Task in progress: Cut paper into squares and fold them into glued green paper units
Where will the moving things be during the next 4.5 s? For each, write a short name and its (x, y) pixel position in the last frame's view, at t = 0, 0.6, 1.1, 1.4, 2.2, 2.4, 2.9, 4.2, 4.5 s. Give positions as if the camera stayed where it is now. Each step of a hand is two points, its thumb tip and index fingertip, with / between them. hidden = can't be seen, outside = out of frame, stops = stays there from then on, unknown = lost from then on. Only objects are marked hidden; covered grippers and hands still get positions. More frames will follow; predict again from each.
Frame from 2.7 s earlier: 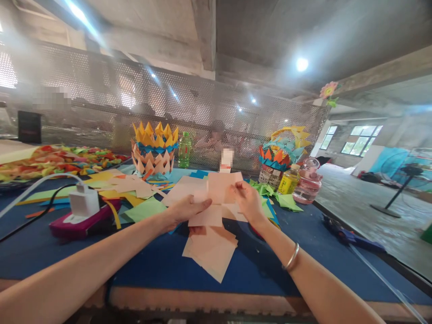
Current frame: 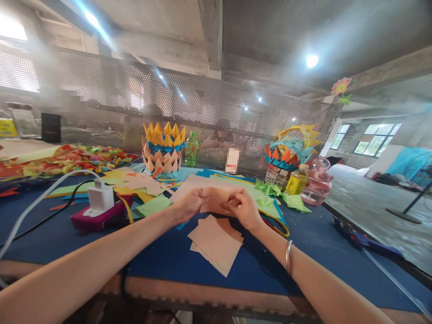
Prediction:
red and yellow handled scissors: (274, 225) (274, 225) (274, 225) (274, 225) (267, 225) (266, 223) (247, 204) (240, 209) (240, 209)
peach paper sheet: (213, 200) (219, 199) (217, 200) (218, 199) (211, 192) (210, 191) (203, 174) (210, 180) (211, 180)
left hand: (219, 200)/(220, 196) (220, 198)/(216, 198) (220, 198)/(220, 197) (219, 198)/(218, 196) (213, 192)/(211, 192) (213, 190)/(211, 189) (204, 177)/(202, 177) (212, 182)/(211, 184) (211, 183)/(211, 182)
right hand: (221, 204)/(227, 203) (222, 202)/(222, 197) (223, 205)/(221, 199) (224, 201)/(225, 200) (267, 222)/(265, 215) (268, 227)/(262, 213) (234, 204)/(236, 199) (226, 204)/(235, 211) (226, 203)/(234, 210)

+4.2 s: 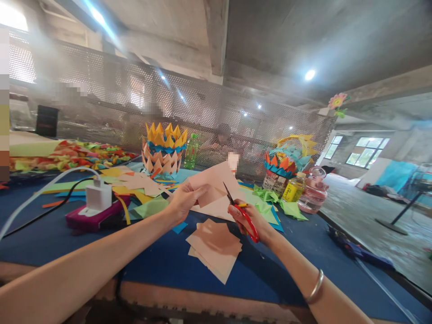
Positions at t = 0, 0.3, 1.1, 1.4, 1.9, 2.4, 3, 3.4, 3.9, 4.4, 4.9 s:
peach paper sheet: (212, 184) (212, 184) (213, 184) (213, 185) (213, 185) (218, 189) (219, 191) (219, 195) (219, 196) (220, 201) (219, 201)
left hand: (214, 186)/(212, 188) (213, 186)/(212, 186) (214, 186)/(213, 186) (216, 186)/(213, 188) (216, 186)/(213, 188) (219, 190)/(217, 194) (221, 192)/(217, 199) (222, 195)/(221, 194) (222, 195)/(221, 196) (227, 201)/(228, 199) (227, 201)/(226, 199)

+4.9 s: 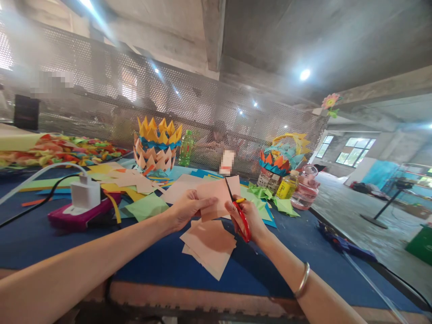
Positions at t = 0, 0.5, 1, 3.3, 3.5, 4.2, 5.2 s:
red and yellow handled scissors: (238, 211) (240, 212) (246, 209) (278, 238) stops
stack of peach paper squares: (209, 246) (209, 246) (209, 246) (209, 246) (209, 246) (211, 249) (199, 242)
peach paper sheet: (214, 199) (214, 199) (211, 197) (219, 228) (219, 240) hidden hidden
left hand: (221, 199)/(221, 197) (221, 200)/(220, 200) (217, 196)/(214, 198) (193, 180)/(191, 176) (225, 225)/(224, 221) (205, 244)/(210, 213) (199, 232)/(212, 217)
right hand: (223, 202)/(237, 215) (225, 201)/(234, 215) (237, 207)/(240, 206) (230, 216)/(228, 208) (226, 223)/(223, 213) (225, 226)/(228, 221) (221, 237)/(223, 221)

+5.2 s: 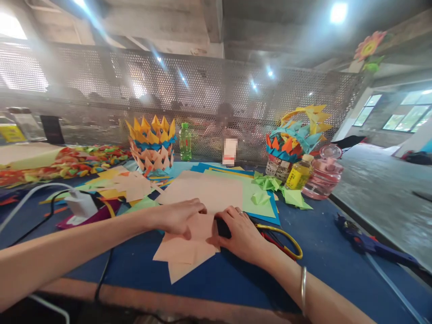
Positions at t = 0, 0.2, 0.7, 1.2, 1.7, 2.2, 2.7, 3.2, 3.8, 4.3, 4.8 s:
stack of peach paper squares: (189, 245) (190, 245) (214, 201) (216, 208) (214, 208) (212, 202) stops
creased peach paper square: hidden hidden hidden hidden (209, 198) (199, 236) (201, 244) (200, 242) (199, 242) (199, 245) (197, 233)
left hand: (188, 236)/(205, 217) (189, 236)/(197, 224) (214, 190)/(212, 189) (207, 213)/(209, 202) (203, 198)/(204, 200) (187, 250)/(193, 255) (188, 261)/(198, 262) (183, 236)/(195, 244) (187, 241)/(192, 230) (184, 242)/(192, 228) (186, 228)/(190, 213)
right hand: (211, 240)/(215, 221) (209, 242)/(216, 222) (230, 209)/(229, 199) (226, 217)/(221, 207) (226, 217)/(222, 206) (210, 244)/(208, 247) (209, 249)/(208, 260) (214, 242)/(210, 252) (206, 242)/(218, 250) (215, 242)/(223, 250) (217, 235)/(216, 237)

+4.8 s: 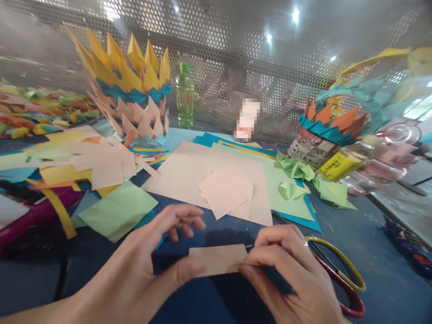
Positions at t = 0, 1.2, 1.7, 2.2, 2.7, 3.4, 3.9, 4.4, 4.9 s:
creased peach paper square: (217, 260) (229, 256) (230, 258) (233, 224) (236, 204) (231, 250) (229, 257) (229, 233) (228, 224)
flat peach paper square: hidden (223, 186) (226, 191) (227, 193) (232, 193) (221, 197) (228, 213) (233, 210) (230, 206)
left hand: (196, 249)/(201, 220) (215, 193)/(210, 180) (226, 188)/(216, 182) (215, 190)/(222, 190) (216, 190)/(221, 191) (213, 191)/(221, 194) (235, 215)/(234, 223) (228, 199)/(227, 201) (229, 200)/(233, 197)
right hand: (249, 262)/(252, 270) (263, 259)/(255, 268) (265, 263)/(259, 276) (264, 238)/(259, 245) (266, 228)/(251, 224) (268, 241)/(254, 254) (266, 248)/(254, 268) (273, 225)/(269, 219) (251, 222)/(258, 240)

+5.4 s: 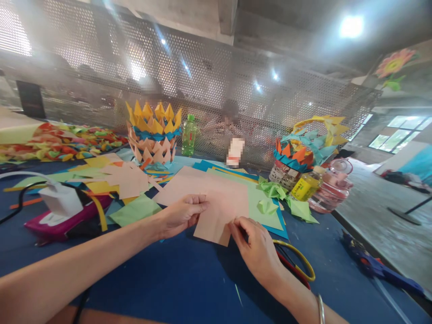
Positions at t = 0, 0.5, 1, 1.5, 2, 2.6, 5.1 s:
creased peach paper square: (214, 224) (214, 228) (204, 250) (206, 252) (201, 259) (200, 258) (197, 262)
right hand: (233, 224)/(235, 236) (235, 228)/(225, 224) (223, 256)/(222, 268) (222, 256)/(223, 267) (214, 265)/(223, 273) (211, 255)/(222, 270) (218, 268)/(225, 291)

